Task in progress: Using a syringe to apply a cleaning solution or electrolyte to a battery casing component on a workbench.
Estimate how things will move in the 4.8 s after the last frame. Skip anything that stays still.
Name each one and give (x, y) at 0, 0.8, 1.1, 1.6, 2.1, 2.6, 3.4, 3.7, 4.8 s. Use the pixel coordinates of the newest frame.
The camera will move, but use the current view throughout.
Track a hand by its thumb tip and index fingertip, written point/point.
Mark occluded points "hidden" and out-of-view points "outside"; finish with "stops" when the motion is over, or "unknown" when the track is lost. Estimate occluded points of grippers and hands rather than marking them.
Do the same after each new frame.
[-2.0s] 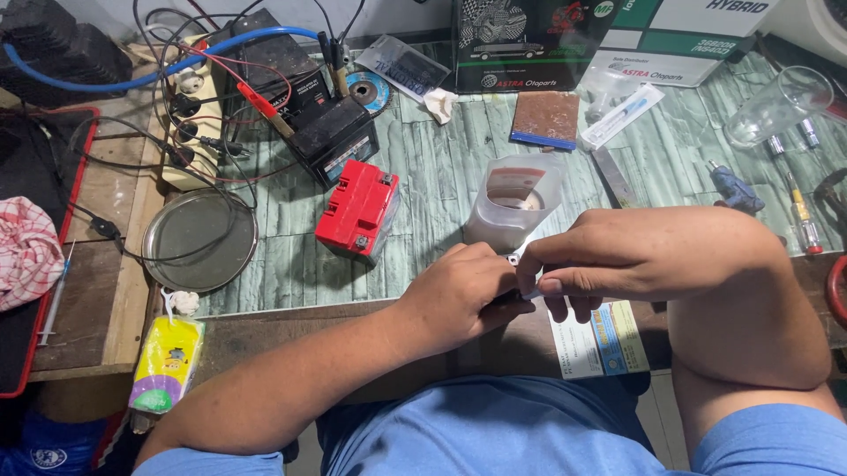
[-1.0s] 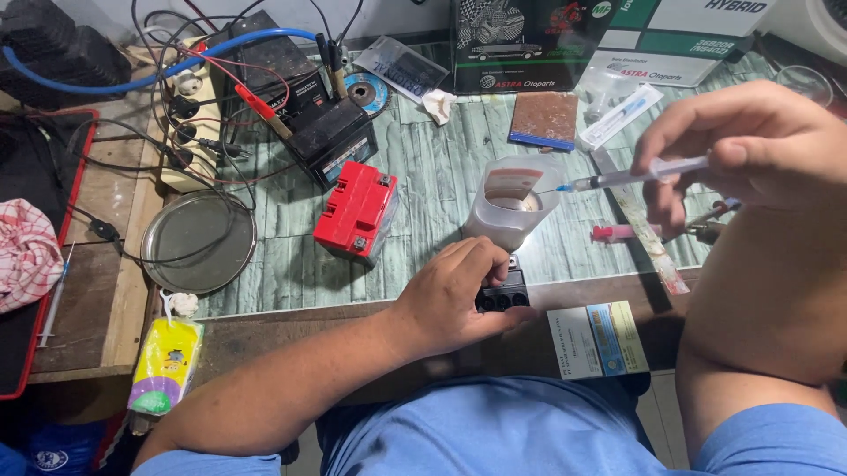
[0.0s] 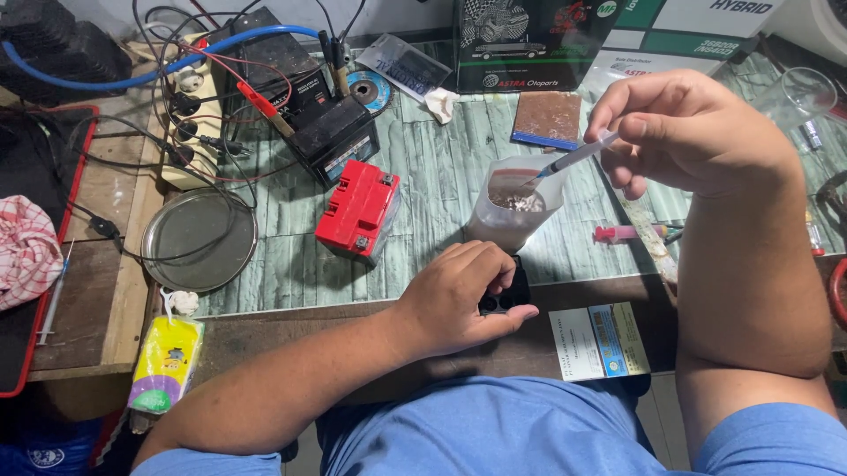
clear syringe with blue needle hub: (580, 155) (628, 168) (630, 233) (597, 282) (599, 284) (609, 277) (605, 265) (589, 262) (549, 283)
left hand: (532, 310)/(499, 285) (530, 310)/(500, 286) (531, 319)/(502, 280) (528, 317)/(507, 267) (525, 317)/(517, 265) (531, 333)/(518, 271) (525, 327)/(518, 269) (513, 298)/(519, 270) (522, 292)/(520, 285)
right hand: (623, 129)/(599, 137) (692, 159)/(659, 159) (703, 235)/(662, 243) (654, 280)/(624, 287) (653, 286)/(621, 292) (643, 294)/(584, 262) (633, 260)/(659, 237) (616, 262)/(647, 243) (561, 280)/(586, 267)

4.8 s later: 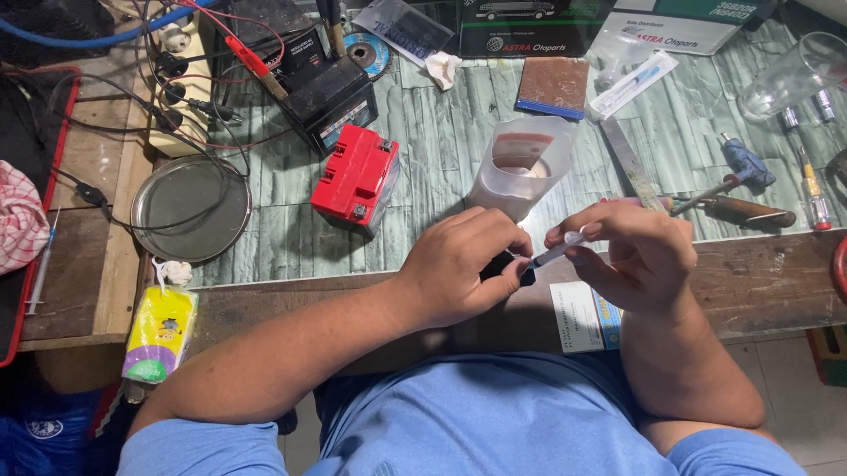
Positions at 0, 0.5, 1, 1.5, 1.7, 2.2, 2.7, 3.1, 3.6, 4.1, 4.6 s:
clear syringe with blue needle hub: (553, 251) (533, 259) (534, 263) (539, 261) (539, 261) (541, 257) stops
left hand: (524, 261)/(522, 255) (510, 259)/(530, 247) (512, 282)/(526, 253) (530, 274)/(526, 258) (530, 274)/(522, 263) (532, 278)/(522, 267) (535, 280)/(523, 268) (533, 281)/(523, 266) (533, 280)/(523, 266) (529, 275)/(523, 263) (524, 278)/(528, 256)
right hand: (566, 248)/(592, 234) (537, 261)/(541, 253) (536, 271)/(539, 262) (542, 265)/(552, 256) (542, 264)/(564, 239) (549, 270)/(593, 237) (552, 267)/(603, 234) (556, 263)/(603, 235) (557, 261)/(604, 238) (554, 263)/(600, 237) (550, 268)/(581, 242)

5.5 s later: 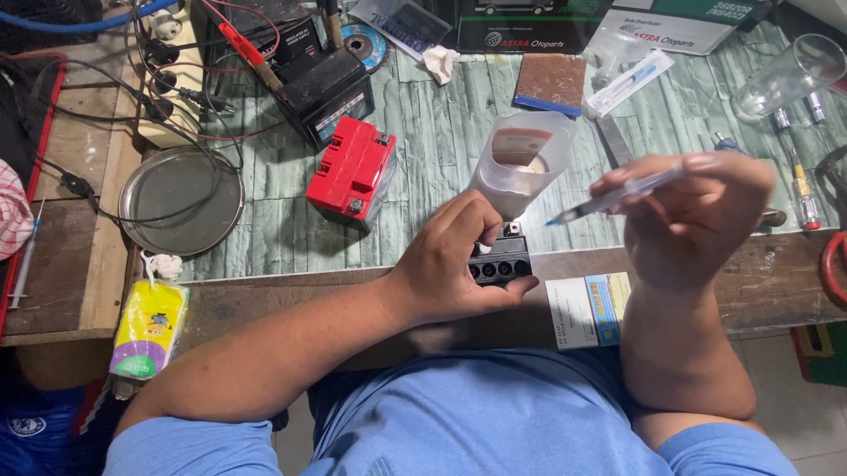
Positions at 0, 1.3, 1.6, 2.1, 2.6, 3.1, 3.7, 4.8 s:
clear syringe with blue needle hub: (617, 194) (617, 136) (615, 137) (635, 196) (572, 234) (555, 247) (545, 252) (557, 244)
left hand: (535, 278)/(485, 247) (525, 265)/(488, 250) (524, 265)/(488, 250) (486, 261)/(486, 249) (483, 256)/(491, 247) (486, 258)/(494, 246) (493, 255)/(507, 247) (494, 258)/(510, 243)
right hand: (626, 193)/(689, 168) (651, 126)/(684, 129) (646, 131)/(680, 132) (672, 191)/(716, 171) (586, 236)/(611, 215) (560, 248)/(581, 229) (546, 256)/(557, 245) (563, 249)/(582, 227)

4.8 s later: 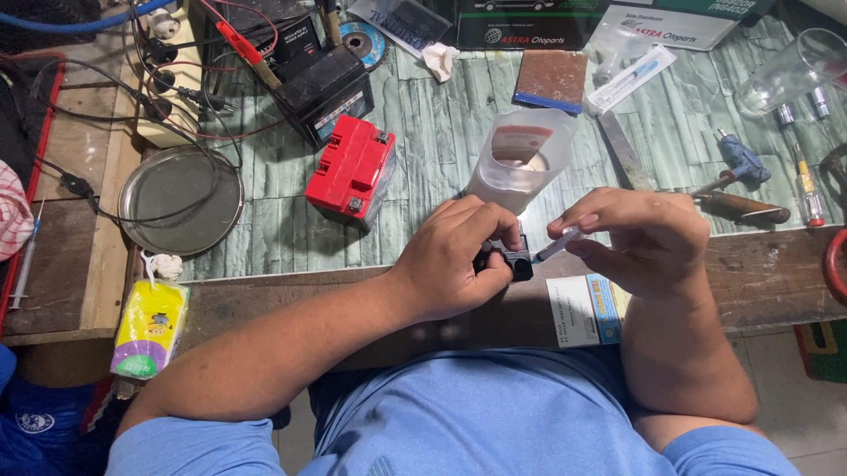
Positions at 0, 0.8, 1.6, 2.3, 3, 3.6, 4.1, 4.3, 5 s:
clear syringe with blue needle hub: (557, 243) (539, 255) (545, 255) (546, 254) (547, 251) (548, 251) (544, 252) stops
left hand: (494, 257)/(511, 242) (526, 273)/(527, 235) (519, 274)/(533, 255) (519, 274)/(535, 256) (519, 278)/(536, 255) (521, 278)/(537, 255) (523, 275)/(527, 263) (522, 273)/(524, 261) (531, 287)/(514, 252)
right hand: (563, 248)/(583, 226) (541, 262)/(547, 254) (543, 259)/(562, 247) (551, 263)/(583, 237) (559, 264)/(599, 230) (558, 263)/(597, 228) (557, 275)/(563, 231) (547, 272)/(555, 229) (547, 262)/(557, 235)

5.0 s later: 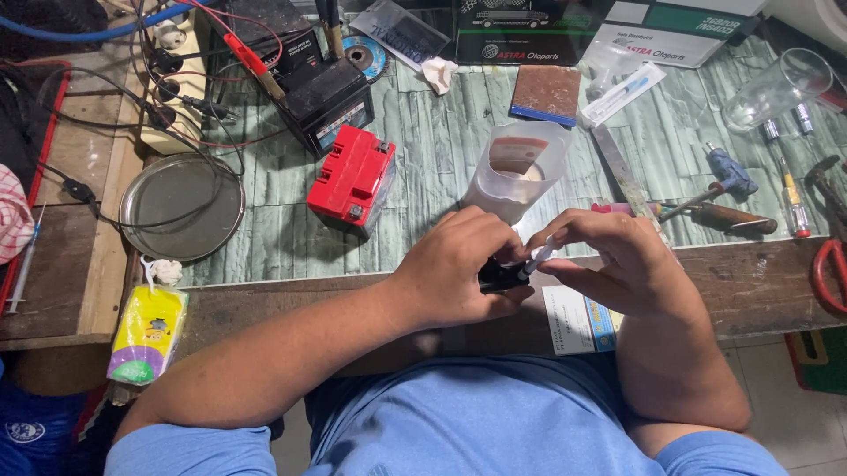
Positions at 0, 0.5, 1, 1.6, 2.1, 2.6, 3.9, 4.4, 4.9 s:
clear syringe with blue needle hub: (537, 259) (615, 208) (638, 99) (578, 124) (567, 132) (569, 130) (549, 244) (540, 264) (539, 265)
left hand: (530, 293)/(513, 259) (526, 290)/(492, 253) (523, 282)/(493, 259) (522, 280)/(509, 253) (522, 280)/(513, 249) (523, 280)/(514, 249) (497, 252)/(506, 233) (518, 275)/(518, 244) (522, 282)/(523, 262)
right hand: (545, 269)/(555, 242) (624, 212)/(683, 184) (642, 95)/(722, 63) (585, 120)/(627, 93) (576, 131)/(607, 108) (581, 126)/(613, 109) (555, 253)/(562, 225) (550, 283)/(541, 262) (556, 277)/(544, 262)

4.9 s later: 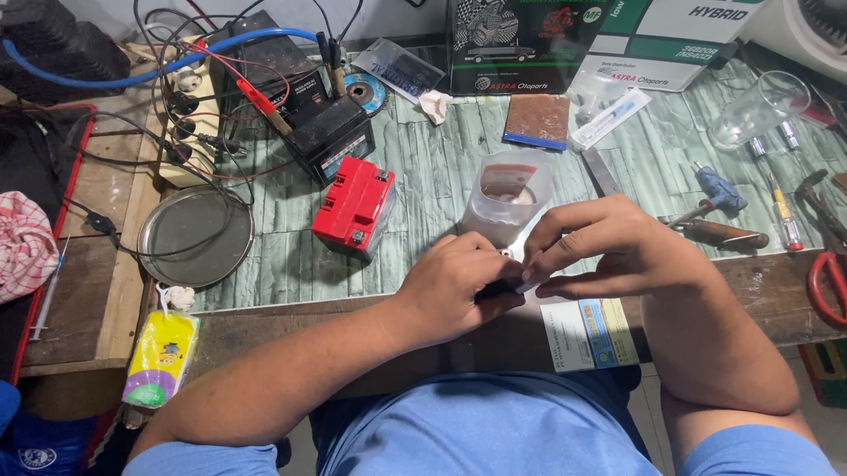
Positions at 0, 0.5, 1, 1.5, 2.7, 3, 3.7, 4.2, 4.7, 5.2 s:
clear syringe with blue needle hub: (527, 284) (529, 282) (529, 279) (533, 276) (534, 276) (536, 276) (539, 274) (537, 275) (538, 273) (563, 253)
left hand: (516, 300)/(516, 281) (520, 298)/(515, 281) (520, 297)/(516, 281) (518, 298)/(520, 281) (515, 298)/(526, 278) (516, 298)/(526, 280) (521, 298)/(519, 283) (520, 298)/(509, 284) (519, 297)/(506, 285) (512, 286)/(513, 242)
right hand: (543, 295)/(531, 281) (543, 292)/(533, 279) (540, 295)/(546, 272) (538, 291)/(553, 262) (547, 286)/(567, 266) (547, 286)/(570, 267) (560, 302)/(542, 258) (577, 249)/(529, 260) (559, 279)/(517, 277) (566, 269)/(555, 244)

